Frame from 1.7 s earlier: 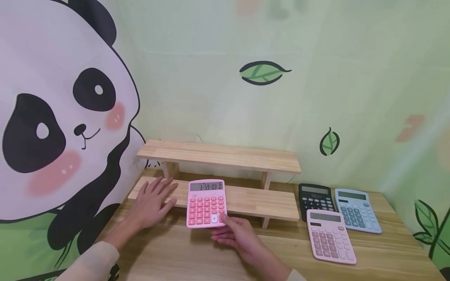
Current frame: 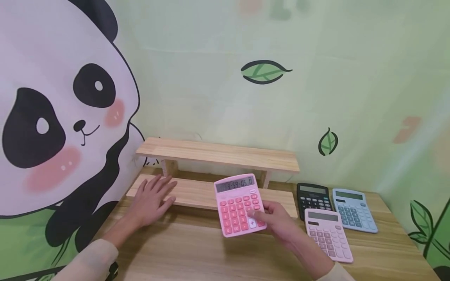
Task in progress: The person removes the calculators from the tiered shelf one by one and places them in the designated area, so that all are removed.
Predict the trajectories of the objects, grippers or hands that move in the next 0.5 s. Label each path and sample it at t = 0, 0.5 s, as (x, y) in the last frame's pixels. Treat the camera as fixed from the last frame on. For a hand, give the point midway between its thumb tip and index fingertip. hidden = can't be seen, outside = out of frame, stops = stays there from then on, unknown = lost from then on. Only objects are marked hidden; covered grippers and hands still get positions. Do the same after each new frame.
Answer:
bright pink calculator: (240, 205) (307, 207)
right hand: (244, 203) (306, 205)

